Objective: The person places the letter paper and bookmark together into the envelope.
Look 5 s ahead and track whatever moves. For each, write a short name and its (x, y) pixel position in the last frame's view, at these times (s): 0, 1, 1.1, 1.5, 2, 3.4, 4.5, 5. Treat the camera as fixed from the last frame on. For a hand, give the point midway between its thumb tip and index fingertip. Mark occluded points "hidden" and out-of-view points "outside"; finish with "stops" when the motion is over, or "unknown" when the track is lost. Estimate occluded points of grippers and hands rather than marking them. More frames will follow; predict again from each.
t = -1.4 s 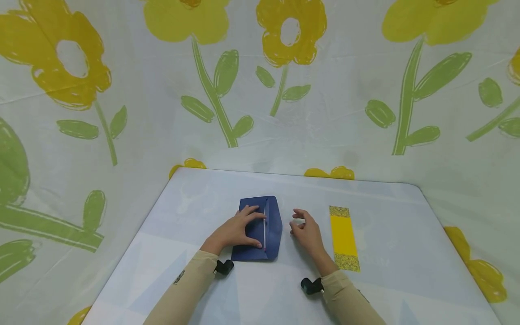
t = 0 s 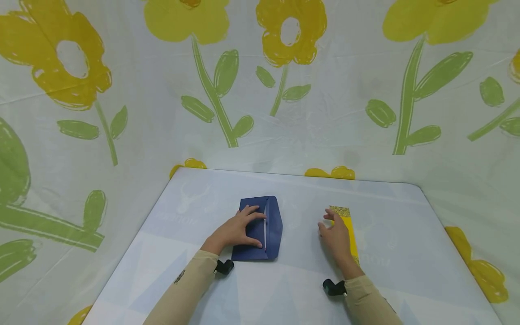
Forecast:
yellow bookmark with patterned ends: (350, 233) (350, 233) (338, 226) (340, 228) stops
right hand: (322, 217) (337, 221) (339, 222) (343, 224) (345, 224) (344, 224) (346, 219) (347, 218)

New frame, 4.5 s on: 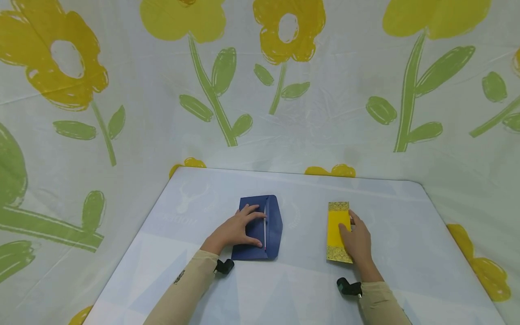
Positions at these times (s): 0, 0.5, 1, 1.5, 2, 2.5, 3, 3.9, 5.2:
yellow bookmark with patterned ends: (338, 232) (337, 230) (334, 228) (332, 226) (329, 226) (324, 226) (316, 225) (308, 223) (300, 224)
right hand: (346, 217) (347, 217) (345, 215) (343, 213) (339, 213) (334, 213) (326, 211) (317, 210) (307, 210)

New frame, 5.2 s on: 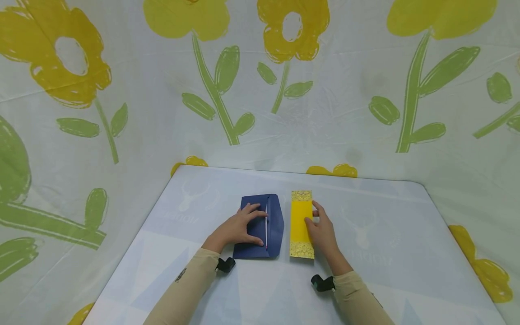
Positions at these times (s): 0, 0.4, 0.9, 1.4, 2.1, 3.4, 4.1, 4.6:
yellow bookmark with patterned ends: (301, 224) (297, 225) (293, 226) (290, 227) (288, 229) (282, 232) (280, 229) (279, 226)
right hand: (309, 210) (305, 210) (299, 211) (296, 212) (292, 214) (285, 216) (284, 214) (283, 212)

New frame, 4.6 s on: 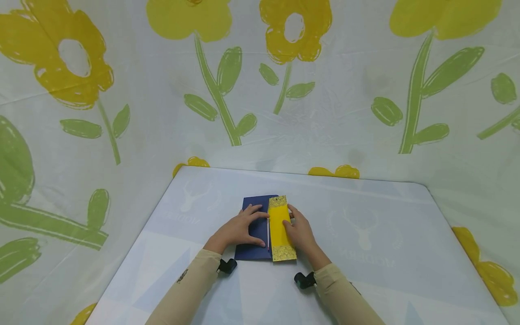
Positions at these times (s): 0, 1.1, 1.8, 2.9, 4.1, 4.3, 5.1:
right hand: (285, 213) (283, 211) (284, 211) (279, 212) (280, 216) (278, 216) (275, 218)

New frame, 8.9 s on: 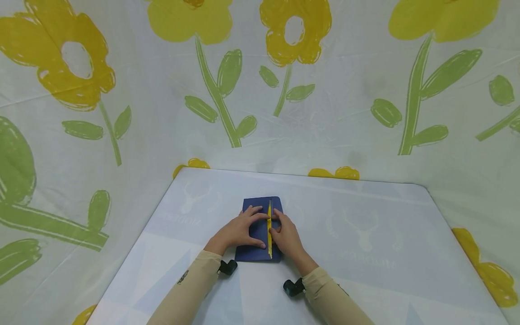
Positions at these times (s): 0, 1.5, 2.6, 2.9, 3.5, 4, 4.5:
right hand: (270, 220) (271, 220) (269, 220) (268, 219) (274, 218) (277, 217) (283, 218)

